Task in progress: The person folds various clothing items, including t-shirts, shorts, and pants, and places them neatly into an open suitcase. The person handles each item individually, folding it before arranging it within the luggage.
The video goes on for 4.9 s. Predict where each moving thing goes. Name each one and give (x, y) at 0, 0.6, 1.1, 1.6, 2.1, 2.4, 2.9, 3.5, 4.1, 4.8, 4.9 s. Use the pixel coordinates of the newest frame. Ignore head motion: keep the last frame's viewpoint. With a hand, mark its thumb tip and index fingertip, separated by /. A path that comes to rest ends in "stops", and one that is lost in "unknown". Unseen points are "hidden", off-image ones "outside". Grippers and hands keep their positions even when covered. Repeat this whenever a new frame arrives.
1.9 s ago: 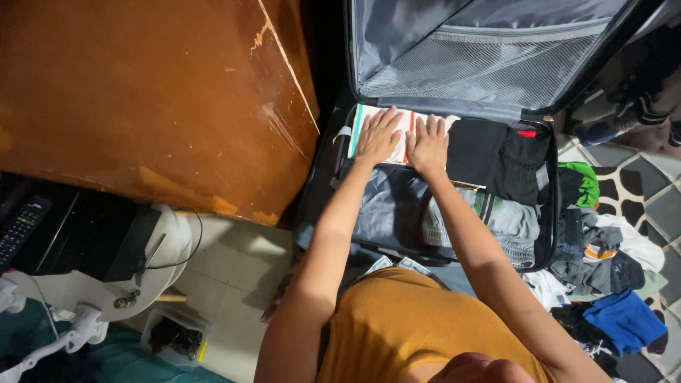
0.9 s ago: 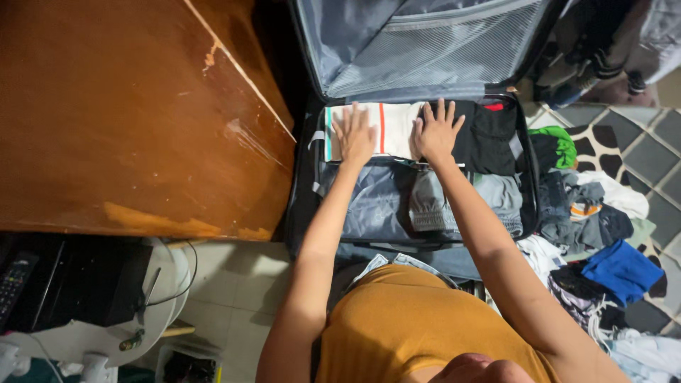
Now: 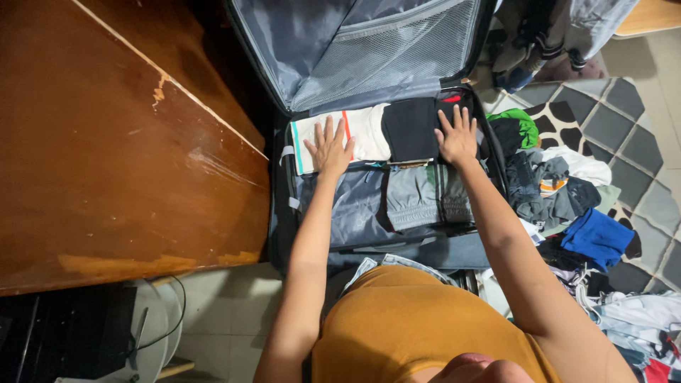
dark BKLYN shorts: (522, 176) (522, 176) (532, 167) (537, 141) (426, 168) (408, 152) (411, 132) (393, 103) (372, 135) (361, 112) (360, 118)
left hand: (353, 140)/(341, 119) (354, 140)/(343, 119) (346, 154)/(339, 130) (383, 138)/(388, 120) (419, 121)/(420, 114) (387, 125)/(387, 119) (342, 91)/(335, 79) (322, 146)/(317, 143) (331, 151)/(330, 133) (323, 143)/(309, 105) (325, 144)/(308, 110)
right hand: (436, 130)/(441, 109) (470, 121)/(468, 111) (523, 180)/(544, 171) (546, 134)/(551, 119) (448, 155)/(440, 132) (448, 149)/(444, 131) (503, 90)/(496, 87) (487, 139)/(489, 119) (444, 116)/(441, 116) (412, 108)/(404, 74) (410, 111)/(403, 80)

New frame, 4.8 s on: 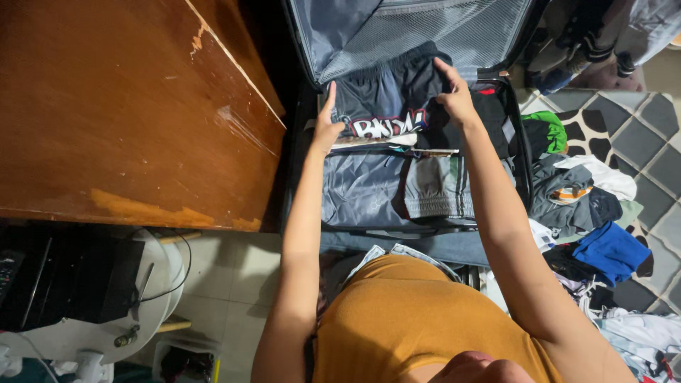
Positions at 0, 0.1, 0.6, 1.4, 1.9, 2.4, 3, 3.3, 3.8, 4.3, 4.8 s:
dark BKLYN shorts: (386, 98) (384, 104) (386, 108) (386, 107) (386, 106) (434, 155) (464, 185) stops
gray BB-8 t-shirt: (561, 196) (561, 196) (561, 196) (561, 196) (561, 196) (561, 196) (561, 196) (561, 196) (561, 196) (561, 196) (594, 185)
left hand: (343, 126)/(334, 85) (344, 128)/(332, 90) (345, 139)/(332, 113) (359, 135)/(362, 130) (421, 138)/(420, 130) (395, 171)/(399, 156) (433, 198)/(436, 169) (438, 212)/(438, 175) (444, 221)/(451, 177) (448, 209)/(453, 171) (417, 174)/(423, 154)
right hand: (439, 101)/(436, 64) (435, 104)/(433, 70) (445, 122)/(447, 108) (405, 123)/(400, 114) (410, 104)/(408, 86) (491, 150)/(461, 121) (497, 209)/(494, 175) (503, 206)/(496, 176) (496, 209)/(482, 171) (521, 183)/(515, 167) (535, 157)/(538, 143)

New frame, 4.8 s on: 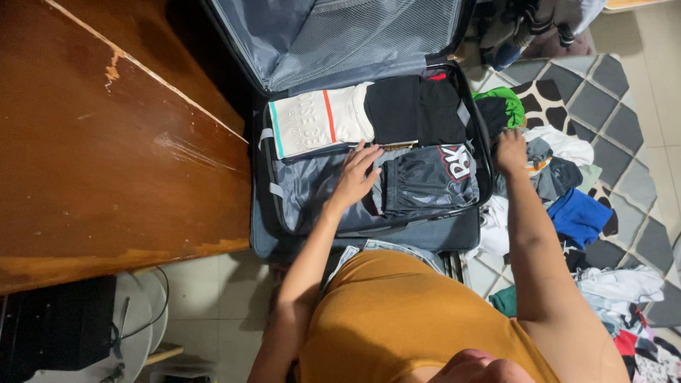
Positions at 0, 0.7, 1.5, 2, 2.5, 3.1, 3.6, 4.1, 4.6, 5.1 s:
gray BB-8 t-shirt: (537, 165) (547, 160) (465, 90) (413, 123) (372, 116) (364, 114) (377, 107) (368, 100) (370, 105) (368, 80)
left hand: (378, 171)/(381, 151) (363, 166)/(368, 157) (401, 128)/(392, 108) (320, 108)/(336, 87) (321, 116)/(311, 89) (321, 97)/(320, 87) (338, 62)/(320, 30) (382, 158)/(382, 149) (378, 126)/(378, 107) (290, 89)/(292, 83)
right hand: (494, 140)/(495, 126) (571, 128)/(571, 116) (575, 29)/(574, 15) (539, 59)/(539, 51) (456, 121)/(473, 84) (415, 126)/(416, 107) (454, 57)/(464, 36) (413, 154)/(407, 139) (399, 138)/(411, 120) (482, 77)/(484, 74)

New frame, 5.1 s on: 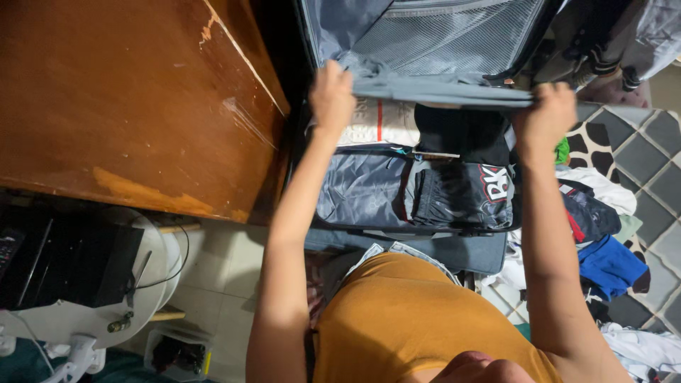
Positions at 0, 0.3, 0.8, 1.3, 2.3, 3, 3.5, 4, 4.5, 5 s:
gray BB-8 t-shirt: (431, 90) (448, 94) (458, 34) (413, 129) (404, 111) (403, 120) stops
left hand: (344, 88)/(348, 82) (310, 83)/(316, 53) (302, 39)/outside (308, 171)/(326, 157) (303, 129)/(312, 109) (301, 151)/(311, 133) (305, 146)/(306, 134) (350, 133)/(335, 112) (319, 130)/(303, 112) (321, 142)/(323, 133)
right hand: (535, 105)/(537, 102) (592, 105)/(602, 93) (617, 34)/(621, 19) (524, 173)/(515, 164) (497, 138)/(491, 107) (493, 168)/(497, 130) (486, 154)/(491, 128) (423, 137)/(428, 116) (467, 132)/(477, 113) (350, 114)/(353, 90)

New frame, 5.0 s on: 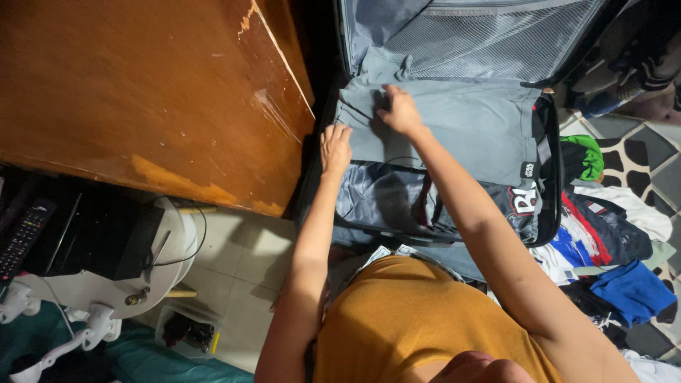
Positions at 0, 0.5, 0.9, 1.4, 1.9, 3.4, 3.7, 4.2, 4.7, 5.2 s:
gray BB-8 t-shirt: (438, 126) (440, 129) (441, 127) (438, 125) (431, 124) (446, 134) (437, 144) stops
left hand: (348, 138)/(351, 129) (348, 140)/(345, 122) (333, 125)/(321, 111) (348, 141)/(347, 119) (383, 106)/(378, 89) (350, 101)/(359, 93) (356, 119)/(359, 109) (347, 129)/(340, 101) (347, 132)/(333, 109) (382, 122)/(376, 103)
right hand: (381, 112)/(385, 87) (387, 100)/(391, 93) (378, 149)/(369, 137) (402, 153)/(396, 149) (459, 113)/(460, 99) (567, 134)/(556, 138) (529, 150)/(531, 135) (525, 155)/(531, 124) (527, 155)/(530, 127) (469, 134)/(476, 116)

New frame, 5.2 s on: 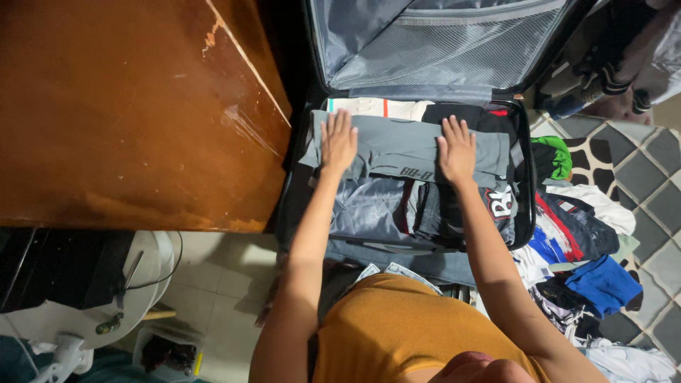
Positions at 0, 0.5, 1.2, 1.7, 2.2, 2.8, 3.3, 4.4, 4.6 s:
gray BB-8 t-shirt: (408, 149) (408, 149) (411, 154) (412, 151) (412, 150) (410, 150) (411, 150) (385, 143) (374, 142)
left hand: (356, 130)/(349, 111) (335, 128)/(328, 109) (310, 133)/(319, 126) (320, 146)/(326, 130) (328, 148)/(323, 127) (398, 142)/(400, 123) (410, 144)/(412, 124) (379, 130)/(393, 119) (351, 134)/(350, 114)
right hand: (441, 139)/(447, 121) (485, 150)/(500, 131) (356, 157)/(354, 155) (369, 137)/(360, 121) (378, 137)/(381, 125) (489, 146)/(495, 129) (494, 160)/(501, 136) (412, 140)/(419, 97) (372, 145)/(373, 110)

